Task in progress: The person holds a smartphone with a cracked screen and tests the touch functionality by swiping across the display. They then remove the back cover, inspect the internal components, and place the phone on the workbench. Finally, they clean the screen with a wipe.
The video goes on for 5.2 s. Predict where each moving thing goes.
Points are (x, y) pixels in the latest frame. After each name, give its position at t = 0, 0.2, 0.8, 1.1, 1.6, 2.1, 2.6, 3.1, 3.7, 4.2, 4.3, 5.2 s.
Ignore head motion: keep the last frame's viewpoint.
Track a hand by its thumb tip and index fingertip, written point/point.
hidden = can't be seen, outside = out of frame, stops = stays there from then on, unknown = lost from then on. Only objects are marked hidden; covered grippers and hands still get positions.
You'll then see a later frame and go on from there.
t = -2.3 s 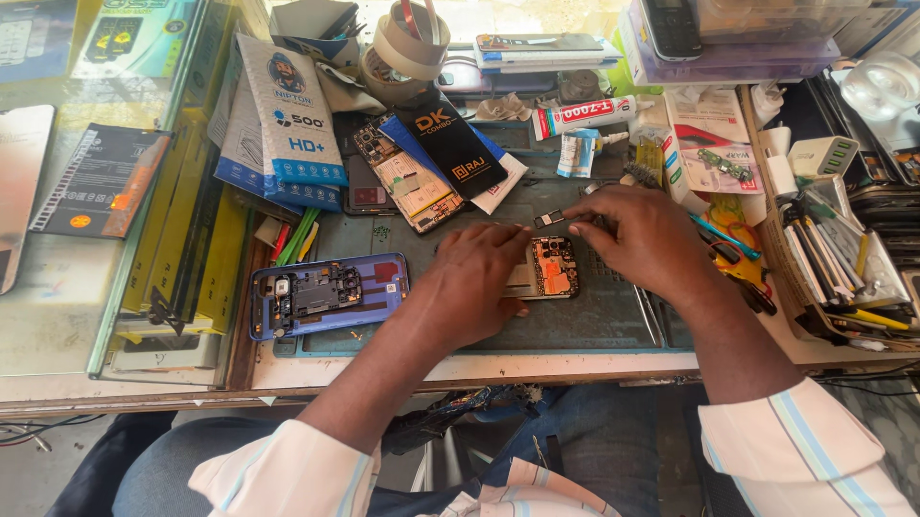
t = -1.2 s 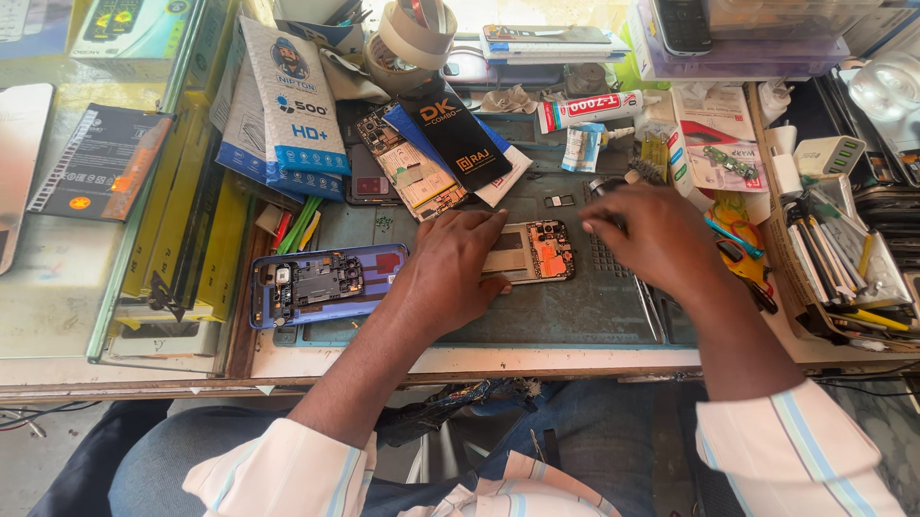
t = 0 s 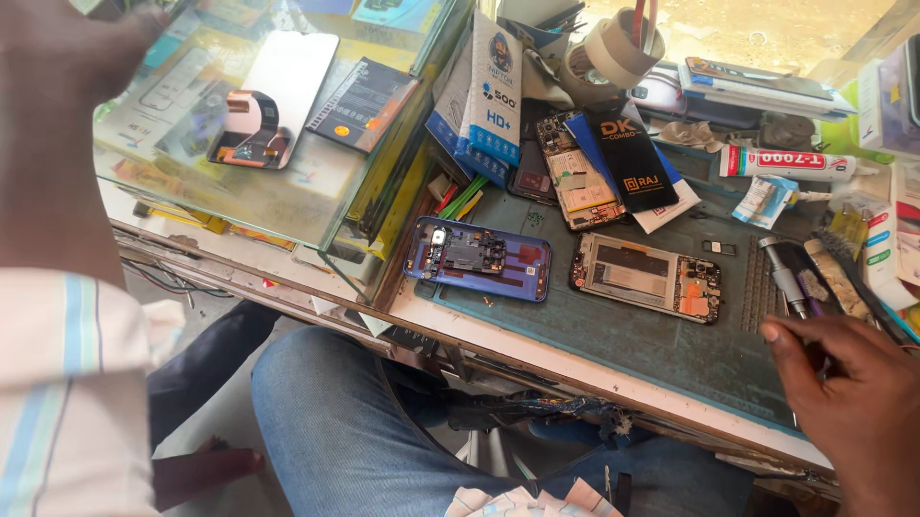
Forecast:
blue Vivo smartphone: hidden hidden (386, 129) (602, 427) (590, 361) (607, 402) (602, 418) (615, 477) (607, 496) (599, 466) (596, 457) (376, 341)
clear phone case with pale blue back: hidden hidden hidden hidden (629, 367) (645, 409) (662, 450) (678, 491) (664, 511) (660, 476) (663, 468) (582, 403)
green rubber band: hidden hidden (276, 205) (436, 258) (585, 307) (627, 377) (622, 401) (643, 479) (646, 505) (639, 470) (634, 461) (333, 298)
green rubber band: hidden hidden (514, 132) (662, 472) (625, 461) hidden hidden hidden hidden hidden hidden (469, 419)
knotted green rubber band: hidden hidden (380, 128) (606, 417) (597, 386) (593, 433) (584, 447) (573, 493) (570, 505) (572, 472) (568, 468) (413, 370)
left hand: (160, 26)/(85, 28) (178, 48)/(78, 8) (344, 233)/(358, 77) (549, 429)/(632, 351) (642, 417)/(572, 302) (625, 463)/(575, 331) (625, 476)/(584, 348) outside/(610, 412) outside/(622, 429) outside/(612, 405) outside/(609, 401) (354, 401)/(380, 260)
right hand: (770, 330)/(779, 320) (771, 356)/(777, 342) (726, 382)/(717, 336) (674, 423)/(640, 371) (632, 476)/(652, 404) (663, 414)/(661, 373) (656, 431)/(644, 401) (668, 467)/(640, 424) (656, 481)/(632, 453) (658, 445)/(640, 414) (664, 441)/(645, 412) (697, 382)/(674, 358)

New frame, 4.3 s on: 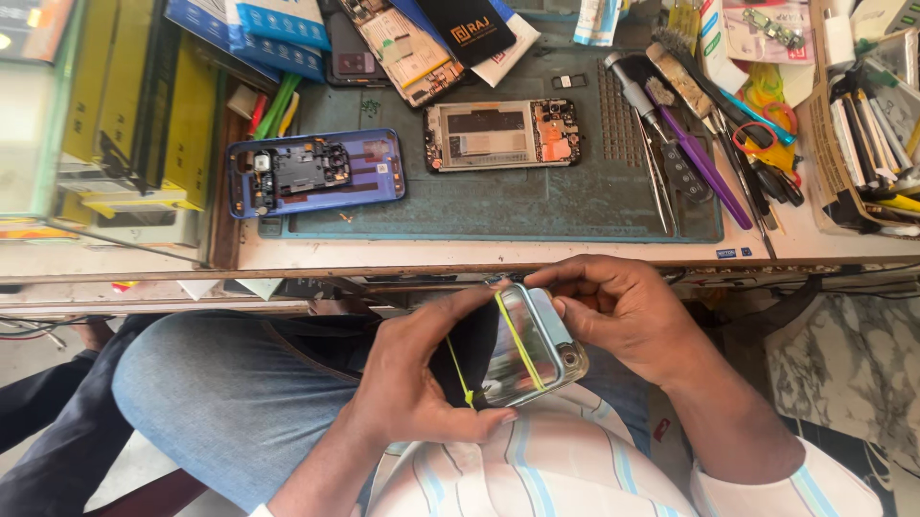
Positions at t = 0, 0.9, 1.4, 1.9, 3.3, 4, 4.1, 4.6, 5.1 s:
blue Vivo smartphone: (492, 349) (109, 328) (142, 311) (227, 306) (476, 318) (475, 265) (480, 248) (468, 263) (458, 260)
clear phone case with pale blue back: (555, 335) (469, 302) (448, 126) outside hidden hidden hidden hidden hidden
green rubber band: (519, 340) outside (36, 254) (150, 230) (508, 238) (616, 150) stops
green rubber band: hidden (266, 386) (256, 380) (286, 386) (445, 406) (488, 357) (502, 333) (483, 344) (478, 334)
knotted green rubber band: (460, 372) (178, 350) (176, 327) (229, 319) hidden (458, 276) (463, 260) (470, 271) (461, 267)
left hand: (502, 415)/(487, 290) (56, 424)/(101, 221) (51, 373)/(138, 208) (153, 326)/(215, 190) (493, 302)/(504, 258) (520, 263)/(454, 203) (520, 250)/(439, 187) (385, 227)/(479, 189) (391, 218)/(487, 206)
right hand: (556, 308)/(534, 287) (568, 240)/(543, 224) (570, 79)/(544, 57) outside (524, 228)/(529, 219) (608, 245)/(597, 197) (555, 333)/(543, 244) (528, 322)/(513, 256) (523, 330)/(514, 312)

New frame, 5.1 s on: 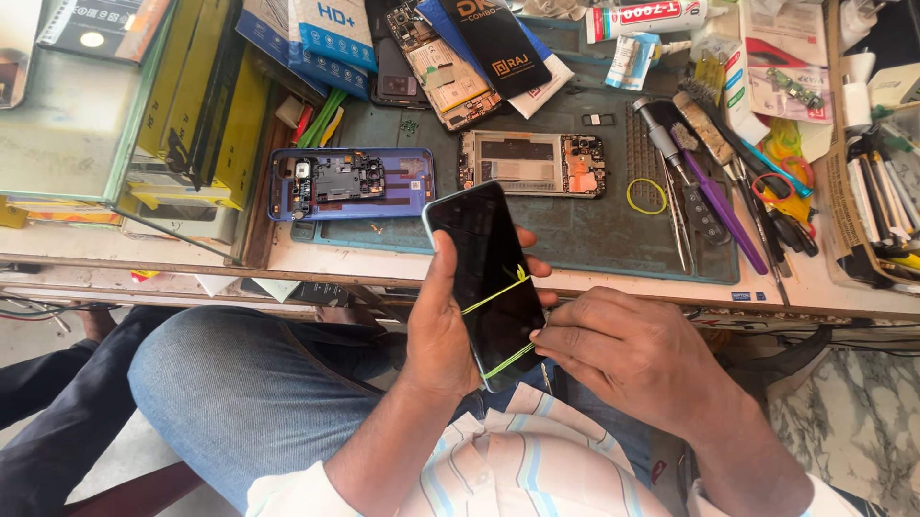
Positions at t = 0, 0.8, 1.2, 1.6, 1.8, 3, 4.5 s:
blue Vivo smartphone: (489, 284) (427, 245) (491, 274) (494, 281) (470, 269) (519, 247) (549, 229)
green rubber band: (509, 359) (600, 309) (693, 187) stops
knotted green rubber band: (496, 293) (442, 253) (495, 284) (501, 296) (491, 326) (667, 170) (667, 170)
left hand: (429, 240)/(520, 235) (358, 208)/(447, 185) (433, 227)/(518, 219) (435, 228)/(522, 231) (397, 211)/(488, 212) (494, 255)/(457, 192) (506, 276)/(460, 193)
right hand: (546, 358)/(540, 339) (611, 315)/(622, 310) (607, 260)/(607, 228) (539, 302)/(543, 284) (552, 347)/(559, 331) (564, 319)/(589, 189) (593, 286)/(610, 189)

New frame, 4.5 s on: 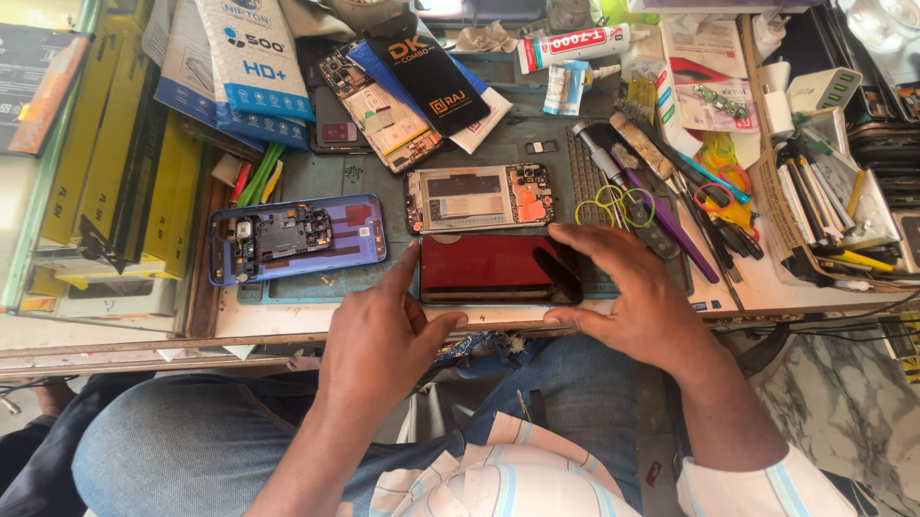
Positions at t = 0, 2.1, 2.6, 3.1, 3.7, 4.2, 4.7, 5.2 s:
small white wipe: hidden hidden hidden hidden hidden (422, 139) (468, 285) (486, 239)
left hand: (461, 321)/(410, 240) outside unknown
right hand: (549, 321)/(555, 226) (565, 273)/(577, 212) (574, 272)/(578, 213) (577, 275)/(580, 216) (578, 276)/(585, 215) (760, 190)/(790, 158) outside (908, 172)/outside

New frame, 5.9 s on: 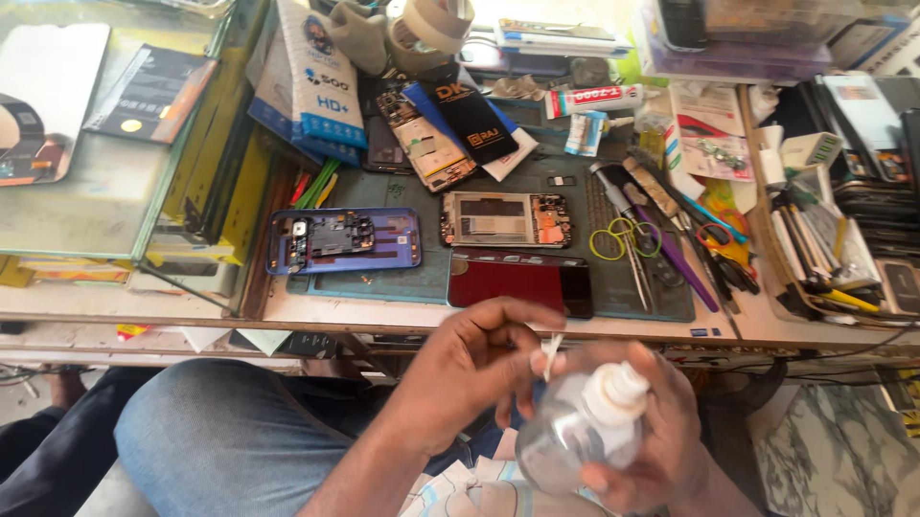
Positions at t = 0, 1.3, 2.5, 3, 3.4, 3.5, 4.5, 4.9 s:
blue Vivo smartphone: (519, 286) (519, 286) (519, 286) (519, 286) (519, 286) (519, 286) (523, 262) (518, 268)
small white wipe: (552, 352) (535, 329) (537, 324) (526, 354) (502, 347) (502, 343) (522, 287) (500, 282)
clear spray bottle: (578, 428) (588, 406) (611, 387) hidden hidden hidden hidden hidden
left hand: (542, 357)/(553, 332) (528, 336)/(534, 335) (520, 329)/(527, 332) (511, 356)/(517, 358) (489, 350)/(493, 351) (490, 348)/(493, 345) (516, 316)/(502, 267) (483, 306)/(448, 251)
right hand: (592, 474)/(639, 349) (547, 406)/(552, 304) (582, 367)/(619, 270) unknown

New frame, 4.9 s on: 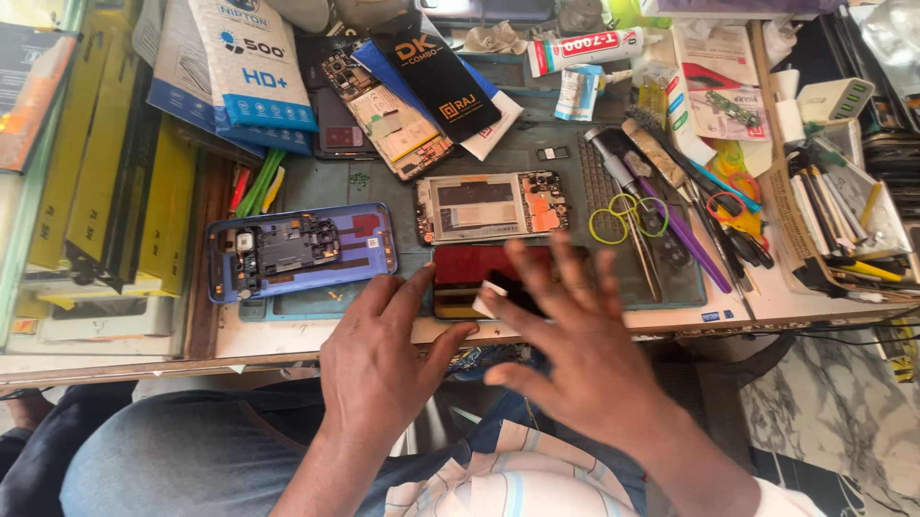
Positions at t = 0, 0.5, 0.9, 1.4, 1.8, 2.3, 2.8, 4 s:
small white wipe: (489, 299) (528, 261) (455, 269) (455, 266) (444, 273) (553, 300) (532, 302) (585, 284)
right hand: (503, 368)/(494, 289) (511, 330)/(510, 255) (476, 355)/(455, 276) (473, 345)/(442, 267) (477, 373)/(438, 281) (576, 397)/(536, 308) (562, 391)/(520, 308) (590, 365)/(584, 281)

